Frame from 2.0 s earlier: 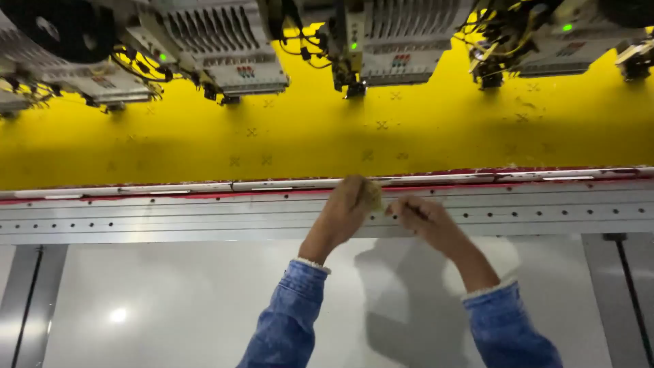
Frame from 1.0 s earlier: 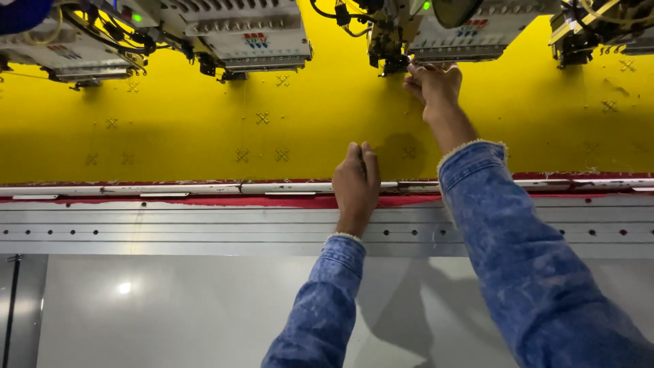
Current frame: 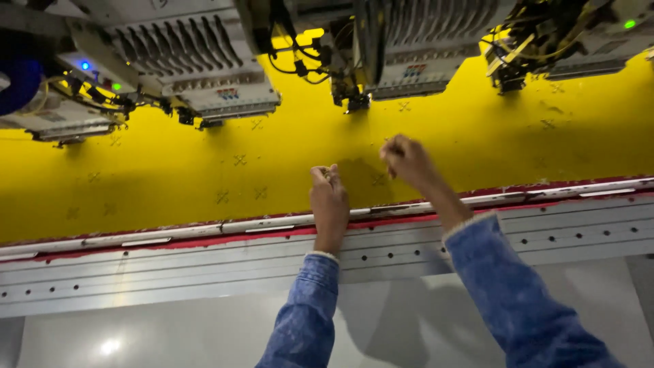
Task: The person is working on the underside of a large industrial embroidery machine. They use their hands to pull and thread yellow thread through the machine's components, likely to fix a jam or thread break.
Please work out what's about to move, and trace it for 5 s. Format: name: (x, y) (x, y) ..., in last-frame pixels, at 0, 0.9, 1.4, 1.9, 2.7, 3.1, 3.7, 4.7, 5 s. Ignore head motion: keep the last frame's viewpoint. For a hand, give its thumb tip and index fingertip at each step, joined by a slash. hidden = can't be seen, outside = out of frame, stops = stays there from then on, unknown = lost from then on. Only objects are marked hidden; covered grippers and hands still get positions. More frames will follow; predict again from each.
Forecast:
tangled wad of yellow thread: hidden hidden hidden (380, 172) (385, 205) (388, 226) (391, 333) hidden hidden
strand of yellow thread: hidden (377, 144) (368, 154) (378, 108) (376, 96) hidden hidden hidden hidden
left hand: (333, 166)/(332, 175) (370, 228)/(374, 227) (355, 154)/(367, 150) (367, 186)/(388, 165) (379, 201)/(394, 194) (382, 227)/(391, 234) (383, 331)/(401, 327) (365, 230)/(369, 233) (364, 166)/(366, 170)
right hand: (385, 154)/(383, 154) (390, 149)/(382, 148) (386, 185)/(373, 182) (398, 86)/(387, 71) (388, 98)/(380, 84) (418, 13)/(410, 10) (402, 160)/(391, 161) (390, 151)/(384, 142) (374, 206)/(366, 198)

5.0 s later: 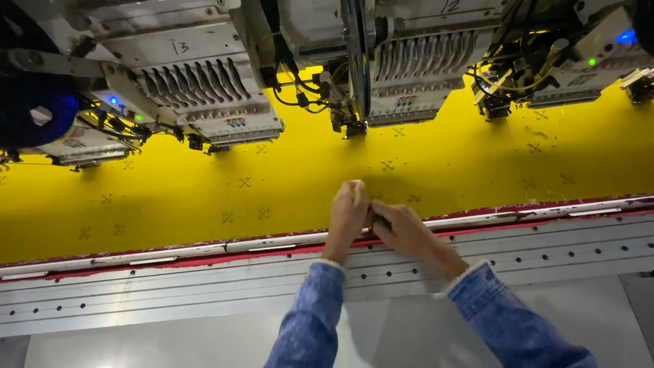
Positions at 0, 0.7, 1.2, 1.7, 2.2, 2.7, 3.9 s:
tangled wad of yellow thread: hidden hidden hidden hidden (347, 189) (339, 188) (332, 206)
left hand: (362, 186)/(364, 190) (358, 197)/(364, 187) (357, 195)/(361, 183) (354, 196)/(359, 184) (346, 193)/(349, 186) (344, 192)/(342, 185) (322, 205)/(307, 187)
right hand: (373, 224)/(365, 217) (393, 115)/(388, 109) (390, 88)/(391, 86) (395, 109)/(396, 108) (403, 116)/(401, 116) (417, 71)/(400, 66) (420, 101)/(432, 96)

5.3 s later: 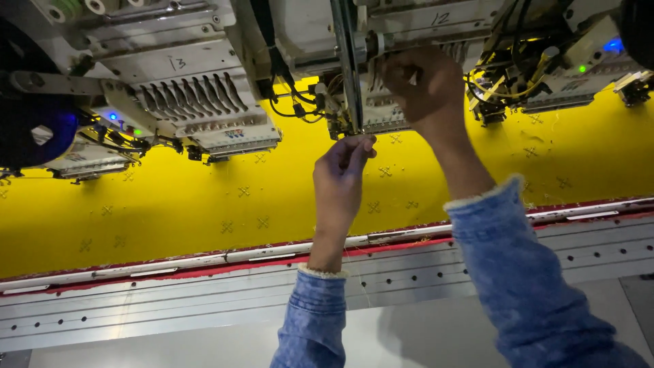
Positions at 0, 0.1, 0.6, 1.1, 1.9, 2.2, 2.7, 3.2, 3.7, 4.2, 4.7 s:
strand of yellow thread: (372, 114) (383, 108) (383, 115) (369, 120) (381, 117) (370, 122) (374, 133) (372, 127) (378, 131) (381, 141) (394, 208)
left hand: (368, 144)/(372, 140) (369, 144)/(372, 140) (364, 147)/(371, 143) (362, 146)/(369, 145) (361, 148)/(368, 143) (355, 148)/(364, 144) (354, 150)/(360, 146) (351, 153)/(358, 148) (353, 156)/(360, 151) (354, 158)/(361, 154) (387, 180)/(395, 182)
right hand: (387, 74)/(382, 77) (404, 74)/(401, 72) (403, 89)/(397, 74) (375, 66)/(385, 87) (409, 97)/(404, 91) (384, 97)/(390, 96) (398, 123)/(393, 116) (397, 102)/(397, 99) (401, 108)/(401, 105) (411, 124)/(413, 125) (399, 232)/(396, 227)

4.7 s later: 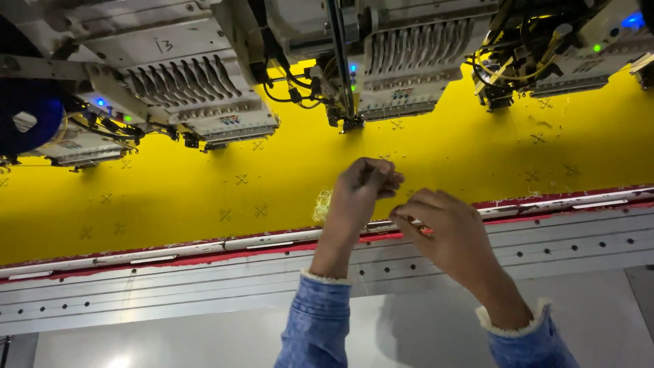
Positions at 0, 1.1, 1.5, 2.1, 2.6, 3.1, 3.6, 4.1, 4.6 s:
strand of yellow thread: (391, 196) (374, 184) (384, 155) (375, 133) (379, 133) (376, 125) (374, 127) (374, 136) (362, 133)
left hand: (384, 167)/(392, 169) (368, 230)/(366, 235) (379, 137)/(396, 135) (360, 132)/(382, 128) (383, 155)/(382, 101) (375, 132)/(368, 134) (377, 144)/(370, 144) (360, 150)/(369, 147) (285, 143)/(294, 146)
right hand: (396, 221)/(394, 216) (393, 151)/(382, 146) (395, 178)/(384, 169) (395, 139)/(388, 143) (387, 134)/(378, 124) (396, 126)/(391, 123) stops

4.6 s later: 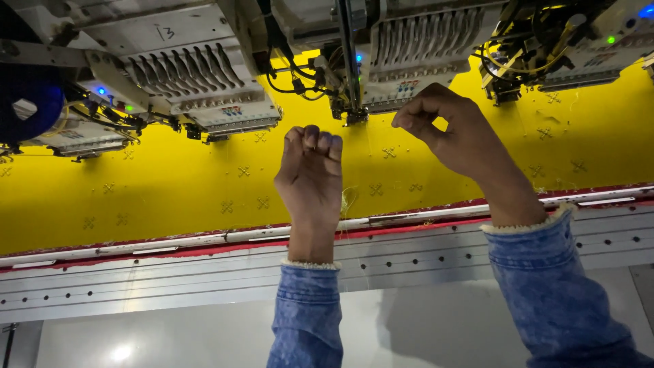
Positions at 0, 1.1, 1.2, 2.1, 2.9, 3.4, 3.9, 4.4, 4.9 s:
strand of yellow thread: (368, 128) (353, 170) (350, 172) (364, 155) (361, 178) (383, 179) (394, 177) (392, 184) (402, 164)
left hand: (290, 137)/(299, 140) (341, 158)/(347, 157) (334, 157)/(345, 154) (326, 172)/(337, 172) (365, 165)/(385, 185) (379, 182)/(393, 195) (371, 194)/(397, 193) (370, 210)/(382, 216) (409, 181)/(412, 171)
right hand: (400, 120)/(399, 119) (364, 180)/(340, 137) (360, 187)/(334, 150) (400, 134)/(390, 145) (363, 227)/(355, 223) (393, 166)/(378, 177) (423, 142)/(404, 143) (438, 134)/(417, 131) (422, 138)/(402, 136)

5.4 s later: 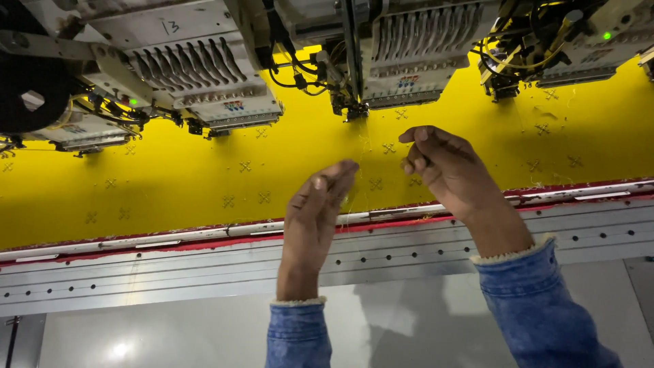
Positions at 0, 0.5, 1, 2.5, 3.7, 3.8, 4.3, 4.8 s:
strand of yellow thread: (396, 158) (399, 171) (393, 176) (389, 177) (377, 180) (381, 178) (369, 121) (377, 124)
left hand: (320, 180)/(343, 162) (392, 202)/(406, 193) (398, 202)/(408, 213) (400, 241)/(407, 239) (365, 196)/(370, 192) (365, 222)/(370, 216) (347, 176)/(350, 159) (382, 132)/(386, 132)
right hand: (425, 134)/(405, 132) (415, 138)/(398, 138) (398, 155)/(388, 163) (401, 135)/(394, 133) (399, 176)/(392, 171) (398, 157)/(390, 152) (378, 106)/(379, 105) (383, 154)/(383, 114)

